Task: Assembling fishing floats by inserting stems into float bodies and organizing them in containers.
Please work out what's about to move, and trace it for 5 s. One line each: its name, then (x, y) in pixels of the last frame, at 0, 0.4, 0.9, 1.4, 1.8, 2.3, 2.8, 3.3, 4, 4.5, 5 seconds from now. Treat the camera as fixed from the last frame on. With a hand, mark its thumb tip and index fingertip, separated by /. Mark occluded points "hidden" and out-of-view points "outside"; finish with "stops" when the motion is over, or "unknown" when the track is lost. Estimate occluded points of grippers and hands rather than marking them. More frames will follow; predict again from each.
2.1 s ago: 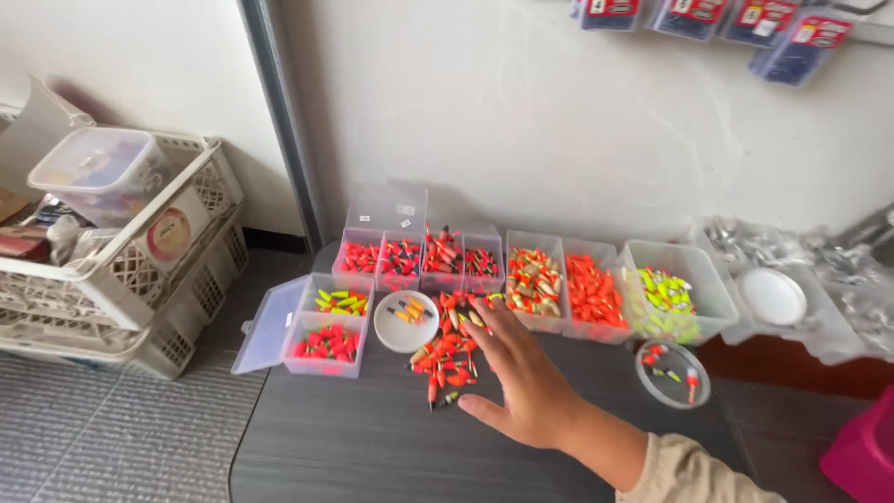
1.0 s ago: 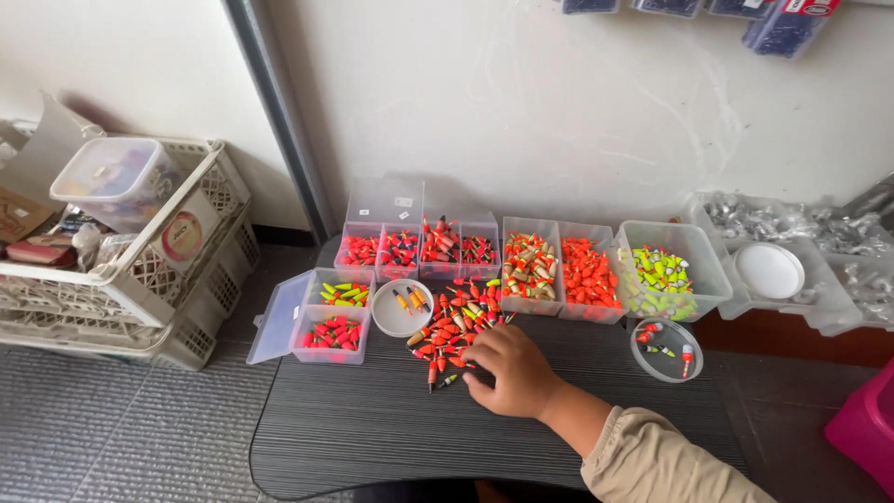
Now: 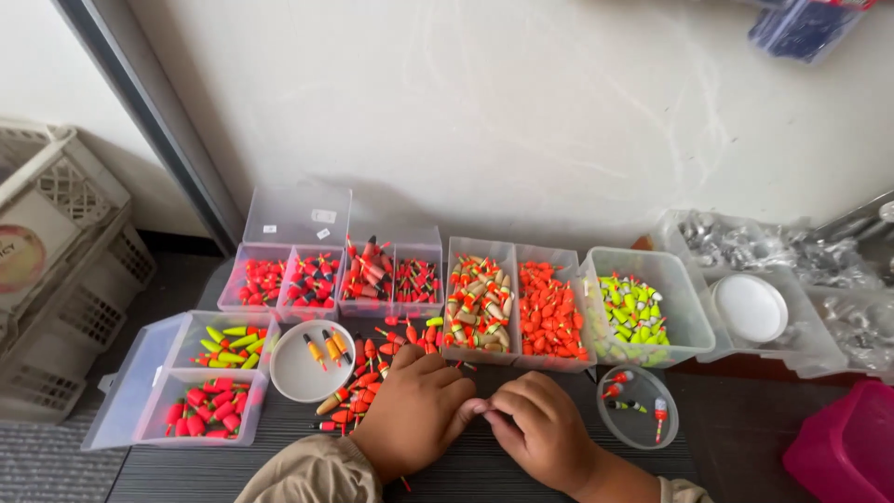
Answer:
orange oval fishing float: hidden (474, 395) (477, 388) (481, 389) (478, 387) (477, 385) (539, 329) hidden hidden hidden hidden
small red fishing float: hidden hidden hidden hidden hidden hidden hidden (450, 409) (469, 408) stops
left hand: (484, 399)/(461, 403) (487, 404)/(475, 390) (479, 393)/(474, 383) (481, 390)/(475, 380) (480, 394)/(473, 381) (480, 391)/(474, 373) (432, 341)/(428, 322) (435, 407)/(421, 392) (452, 411)/(439, 417) (454, 411)/(436, 417) (452, 409)/(446, 407)
right hand: (487, 408)/(490, 403) (493, 400)/(487, 396) (491, 395)/(486, 395) (492, 395)/(490, 396) (492, 395)/(488, 395) (493, 391)/(490, 392) (537, 351)/(524, 337) (458, 415)/(449, 399) (471, 412)/(474, 404) stops

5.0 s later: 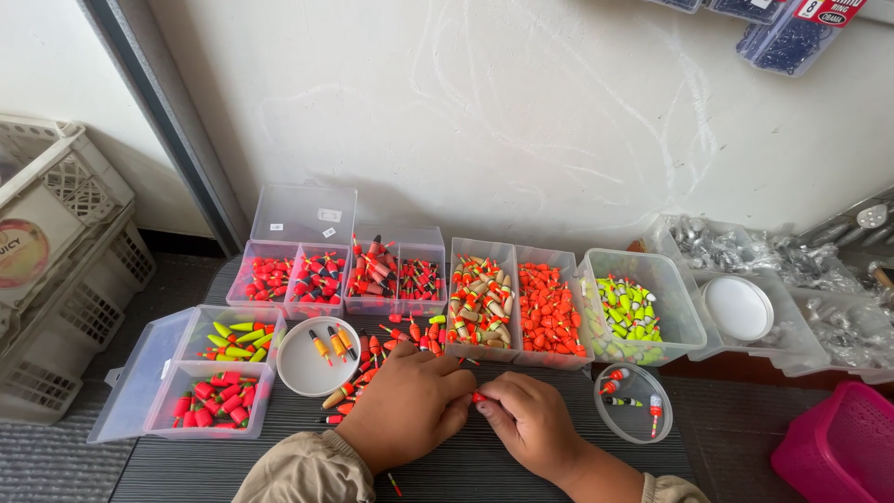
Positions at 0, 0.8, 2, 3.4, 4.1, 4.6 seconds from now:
small green and black fishing float: (378, 459) (378, 459) (378, 459) (378, 459) (430, 426) hidden
left hand: (462, 401)/(456, 400) (459, 400)/(449, 403) (460, 399)/(452, 403) (287, 289)/(277, 277) (388, 310)/(391, 299) (374, 312)/(373, 310)
right hand: (479, 404)/(480, 392) (478, 401)/(480, 393) (476, 398)/(479, 394) (436, 437)/(440, 420) (435, 427)/(437, 420) (550, 411)/(546, 387)

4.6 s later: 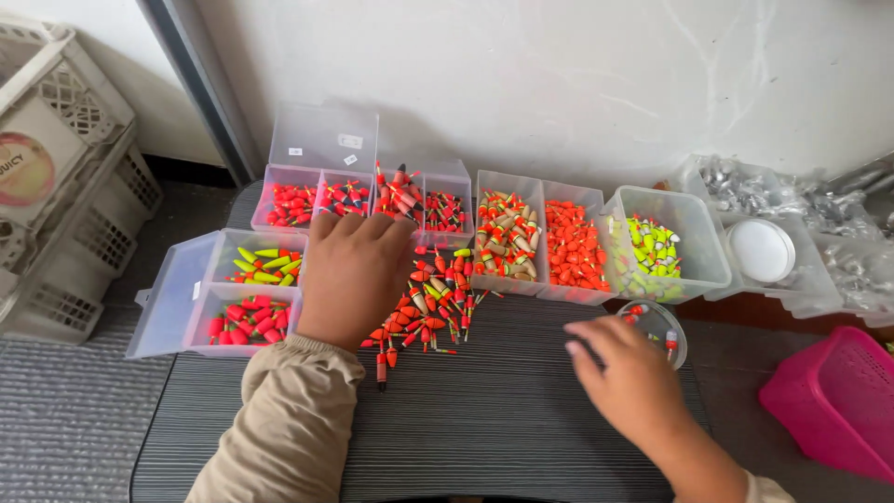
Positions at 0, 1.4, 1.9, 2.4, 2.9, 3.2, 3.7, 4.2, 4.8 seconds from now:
left hand: (407, 243)/(405, 240) (457, 293)/(448, 298) (458, 296)/(448, 301) (458, 296)/(450, 301) (459, 296)/(449, 301) (460, 296)/(450, 301) (458, 297)/(451, 301) (461, 300)/(451, 305) (467, 296)/(459, 296)
right hand: (573, 344)/(569, 322) (466, 311)/(480, 291) stops

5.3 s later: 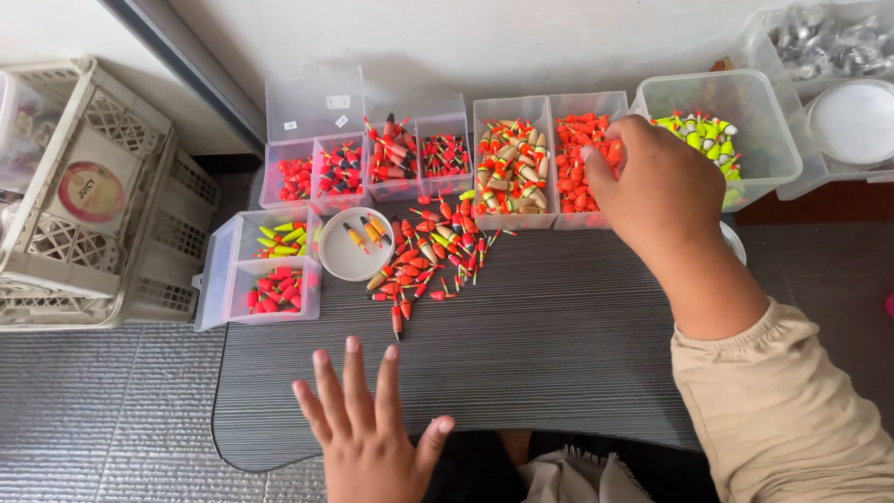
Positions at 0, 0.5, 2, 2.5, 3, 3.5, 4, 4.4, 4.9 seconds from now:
thin striped float stem: (452, 337) (440, 378) hidden hidden hidden hidden hidden hidden hidden
left hand: (448, 413)/(386, 347) (450, 338)/(371, 293) (417, 324)/(423, 329) (420, 328)/(416, 320) (421, 329)/(416, 319) (418, 330)/(415, 320) stops
right hand: (590, 154)/(607, 144) (438, 308)/(444, 293) (442, 319)/(438, 314) (442, 319)/(437, 313) (442, 321)/(436, 315) stops

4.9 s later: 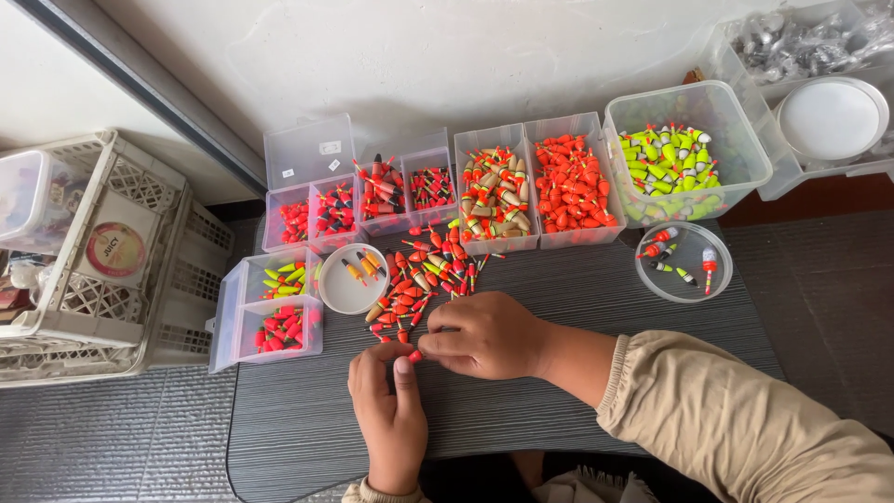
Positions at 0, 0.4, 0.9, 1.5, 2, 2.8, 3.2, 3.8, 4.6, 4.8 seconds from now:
left hand: (405, 359)/(409, 355) (409, 359)/(405, 348) (294, 266)/(289, 246) (405, 286)/(406, 268) (429, 299)/(429, 302) (431, 300)/(430, 290) (434, 298)/(432, 287) stops
right hand: (431, 352)/(426, 348) (431, 347)/(427, 344) (433, 332)/(422, 318) (428, 327)/(430, 315) (441, 307)/(436, 297) (447, 300)/(439, 294) (447, 302)/(440, 295) (443, 296)/(439, 287) stops

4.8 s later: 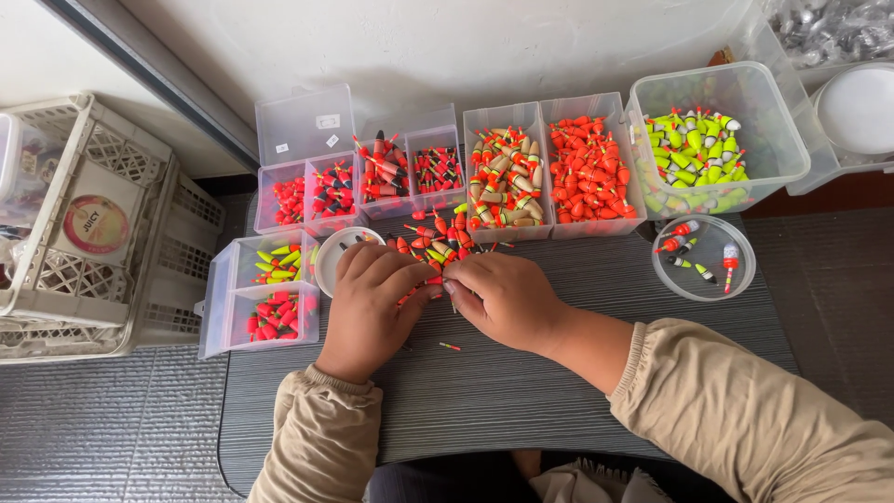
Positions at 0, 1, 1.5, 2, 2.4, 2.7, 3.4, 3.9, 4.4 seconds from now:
tiny red fishing float: (434, 281) (432, 177) hidden hidden hidden hidden hidden hidden hidden
orange oval fishing float: hidden hidden hidden (430, 497) (464, 357) (471, 307) stops
thin striped float stem: (450, 347) (450, 347) (450, 347) (438, 422) hidden hidden hidden hidden hidden
left hand: (438, 283)/(433, 271) (379, 256)/(366, 231) (366, 254)/(366, 240) (354, 254)/(356, 243) (397, 264)/(398, 252) (460, 307)/(455, 297) (465, 303)/(465, 290) (467, 307)/(466, 292) (469, 310)/(469, 293)
right hand: (451, 284)/(444, 276) (439, 195)/(441, 177) (414, 293)/(422, 279) (431, 497)/(417, 473) (466, 373)/(458, 354) (473, 318)/(466, 301) (488, 306)/(479, 303) (487, 308)/(481, 308) (489, 310)/(484, 308)

